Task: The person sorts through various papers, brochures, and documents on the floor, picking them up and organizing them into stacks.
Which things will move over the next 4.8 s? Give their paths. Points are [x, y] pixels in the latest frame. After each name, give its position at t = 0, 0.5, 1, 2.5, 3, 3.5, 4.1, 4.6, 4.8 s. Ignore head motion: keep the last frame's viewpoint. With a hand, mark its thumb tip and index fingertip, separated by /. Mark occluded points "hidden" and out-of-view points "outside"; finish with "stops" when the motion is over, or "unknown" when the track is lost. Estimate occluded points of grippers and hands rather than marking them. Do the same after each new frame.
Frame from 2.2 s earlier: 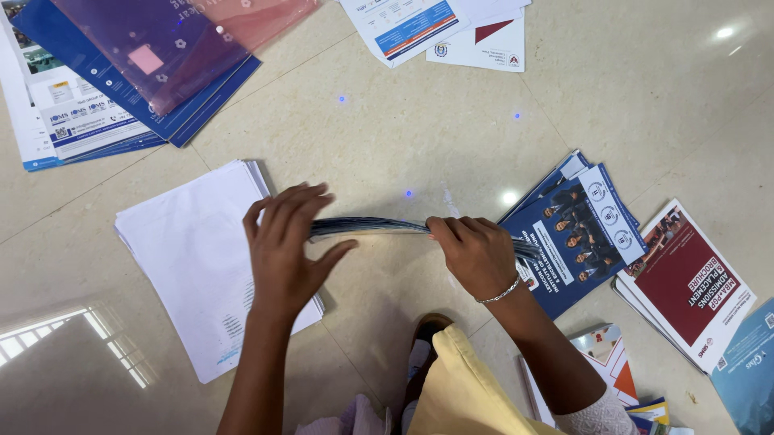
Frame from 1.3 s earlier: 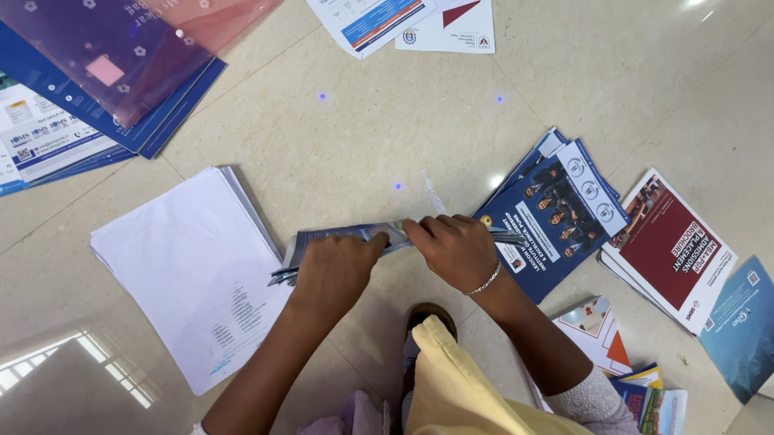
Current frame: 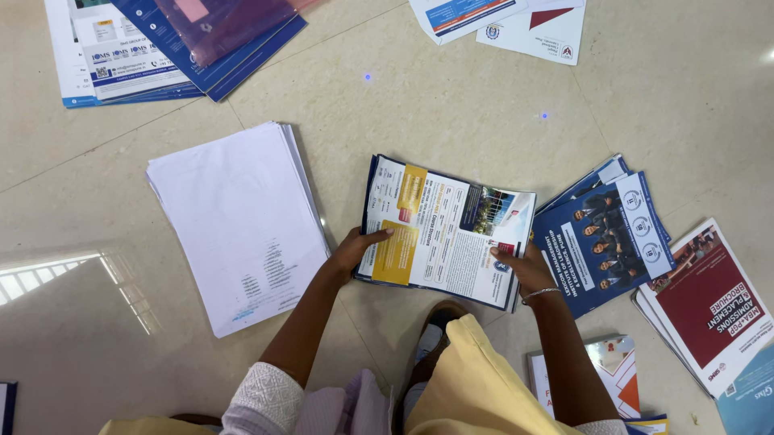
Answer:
stack of blue-edged brochures: [445, 232] [443, 230] [422, 220] [433, 221] [431, 224] [434, 212] [437, 213] [440, 211] [445, 206]
left hand: [393, 238]/[389, 236] [380, 230]/[374, 224] [339, 214]/[333, 214] [359, 221]/[354, 209] [365, 235]/[366, 233] [356, 223]/[368, 223] [361, 234]/[363, 241] [367, 241]/[357, 241] [373, 238]/[369, 238]
right hand: [495, 254]/[506, 238] [491, 257]/[506, 235] [518, 244]/[534, 220] [476, 246]/[480, 234] [524, 237]/[495, 233] [460, 250]/[474, 230] [459, 251]/[470, 235] [467, 248]/[478, 231] [469, 246]/[484, 234]

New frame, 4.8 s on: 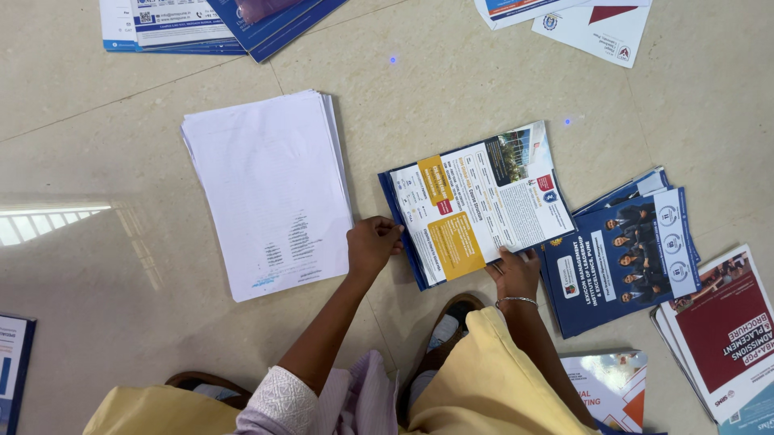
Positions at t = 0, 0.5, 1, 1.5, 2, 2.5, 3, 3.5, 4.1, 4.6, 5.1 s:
stack of blue-edged brochures: [476, 204] [476, 202] [481, 202] [489, 195] [493, 191] [457, 209] [457, 209] [457, 209] [454, 209] [465, 206] [507, 257]
blue Sparsh flyer with orange building: hidden [394, 208] [397, 221] [344, 214] [243, 137] [436, 178] [453, 205] [453, 206] [454, 209] [467, 208] [509, 232]
left hand: [402, 228]/[397, 229] [402, 225]/[398, 227] [397, 230]/[390, 232] [255, 216]/[251, 218] [121, 202]/[109, 219] [331, 210]/[322, 210] [384, 238]/[378, 238] [384, 237]/[375, 242] [385, 220]/[358, 196] [397, 222]/[360, 190] [443, 266]/[470, 230]
right hand: [498, 247]/[514, 237] [409, 246]/[433, 211] [417, 241]/[430, 213] [439, 235]/[450, 203] [425, 238]/[430, 212] [562, 201]/[557, 185] [546, 205]/[551, 203] [537, 200]/[544, 192] [511, 190]/[545, 182] [530, 199]/[542, 181] [594, 262]/[577, 249]

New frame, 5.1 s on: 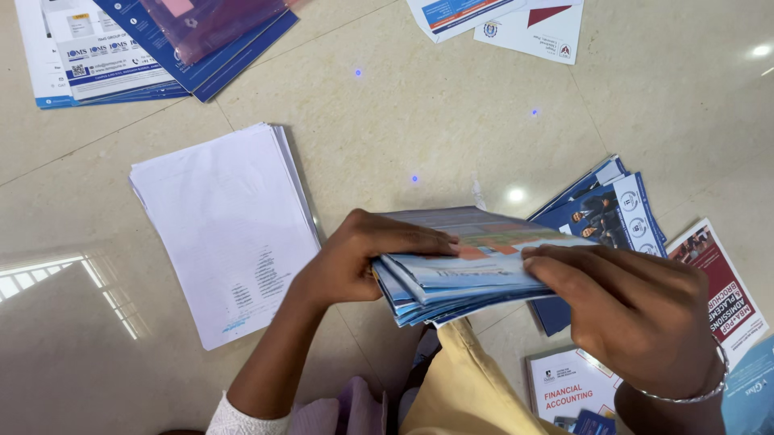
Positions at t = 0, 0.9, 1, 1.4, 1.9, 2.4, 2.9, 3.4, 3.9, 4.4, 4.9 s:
stack of blue-edged brochures: [478, 266] [458, 242] [469, 255] [487, 210] [400, 198] [396, 191] [357, 172] [225, 220] [305, 146] [373, 148] [390, 160]
blue Sparsh flyer with orange building: [478, 239] [449, 231] [456, 239] [480, 217] [400, 198] [396, 191] [355, 173] [221, 223] [301, 148] [373, 148] [390, 167]
white and blue flyer with gear diagram: [462, 13] [462, 13] [462, 13] [462, 13] [462, 13] [462, 13] [462, 13] [462, 13] [462, 13] [462, 13] outside
left hand: [417, 278]/[440, 240] [412, 261]/[416, 241] [409, 261]/[414, 244] [400, 234]/[399, 227] [360, 214]/[353, 210] [358, 238]/[345, 218] [294, 255]/[266, 214] [195, 298]/[160, 272] [250, 252]/[222, 213] [334, 220]/[318, 206] [336, 242]/[311, 238]
right hand: [561, 264]/[544, 253] [486, 250]/[489, 236] [492, 250]/[493, 239] [510, 223]/[536, 205] [440, 241]/[438, 221] [438, 246]/[443, 213] [388, 260]/[407, 204] [286, 274]/[285, 222] [359, 232]/[371, 176] [437, 148]/[453, 120] [435, 2]/outside

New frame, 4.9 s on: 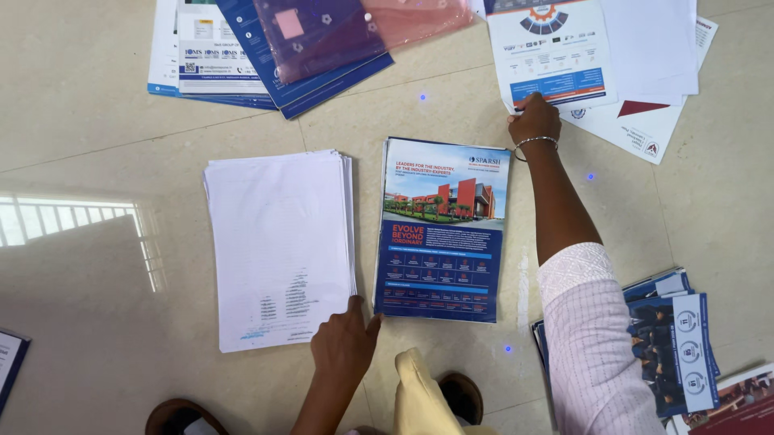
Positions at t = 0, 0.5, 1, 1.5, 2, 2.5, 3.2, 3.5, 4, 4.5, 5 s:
white and blue flyer with gear diagram: [548, 42] [536, 75] [521, 97] [511, 118] hidden hidden [435, 211] [430, 178] [419, 176] [420, 185] [339, 238]
bunch of loose white sheets: [651, 46] [651, 46] [651, 46] [651, 46] [651, 46] [651, 46] [651, 46] [586, 20] [580, 23] [578, 28] [583, 74]
left hand: [379, 320]/[357, 310] [355, 286]/[344, 266] [347, 283]/[341, 264] [320, 288]/[316, 269] [232, 240]/[232, 222] [439, 234]/[423, 178] [382, 215]/[357, 200] [423, 213]/[398, 183] [417, 222]/[396, 196] [420, 228]/[397, 201] [419, 219]/[399, 198]
right hand: [512, 120]/[522, 109] [508, 152]/[522, 143] [503, 169]/[515, 160] [504, 159]/[508, 154] [594, 291]/[565, 266] [645, 281]/[659, 281] [568, 161]/[579, 156] [586, 100]/[626, 99] [570, 106]/[618, 109] [564, 114]/[593, 118] [575, 186]/[587, 175]

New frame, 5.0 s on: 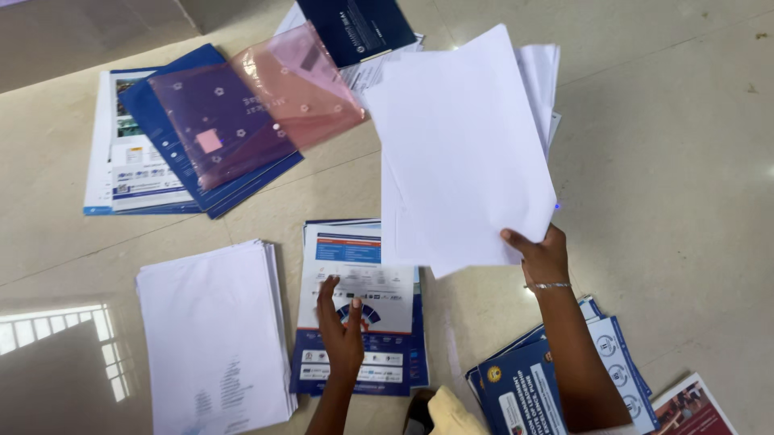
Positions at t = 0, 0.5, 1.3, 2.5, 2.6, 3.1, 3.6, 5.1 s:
bunch of loose white sheets: [463, 151] [329, 368] [325, 434] [365, 336] [336, 335] [227, 365] [218, 366] [218, 366]
white and maroon School of Management brochure: [490, 161] [490, 161] [490, 161] [490, 161] [490, 161] [490, 161] [490, 161] [391, 310]
left hand: [358, 296]/[337, 275] [330, 329]/[324, 320] [339, 355]/[336, 336] [332, 352]/[320, 333] [305, 360]/[290, 336] [191, 425]/[175, 417] [190, 396]/[121, 397] [331, 347]/[338, 320]
right hand: [502, 231]/[513, 215] [431, 309]/[432, 286] [424, 338]/[428, 321] [412, 346]/[424, 322] [385, 351]/[398, 316] [276, 390]/[289, 378] [349, 302]/[362, 287] [444, 372]/[447, 353]

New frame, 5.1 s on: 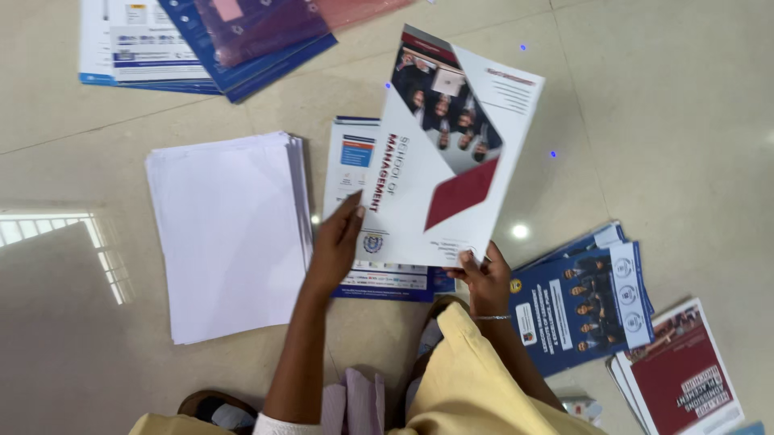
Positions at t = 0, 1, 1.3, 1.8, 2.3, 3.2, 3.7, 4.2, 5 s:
white and maroon School of Management brochure: [445, 155] [681, 312] [720, 343] stops
blue Sparsh flyer with orange building: hidden outside outside outside outside [632, 256] [520, 234] [388, 239] [375, 238]
MBA Global brochure: hidden outside outside outside outside [630, 253] [568, 229] [583, 247] [580, 244]
yellow and white GNIOT flyers: hidden [639, 429] [639, 429] [626, 411] [618, 422] [681, 278] [539, 221] stops
left hand: [364, 202]/[368, 181] [267, 256]/[240, 231] [251, 260]/[225, 233] [255, 245]/[233, 230] [266, 247]/[250, 223] [289, 250]/[260, 220] [311, 260]/[282, 232] [343, 257]/[330, 236] [338, 259]/[307, 226]
right hand: [464, 248]/[465, 235] [566, 325]/[578, 328] [568, 316]/[563, 311] [573, 399]/outside [561, 411]/outside [605, 314]/[614, 299] [529, 305]/[520, 268] [483, 279]/[508, 261] [595, 312]/[613, 313]

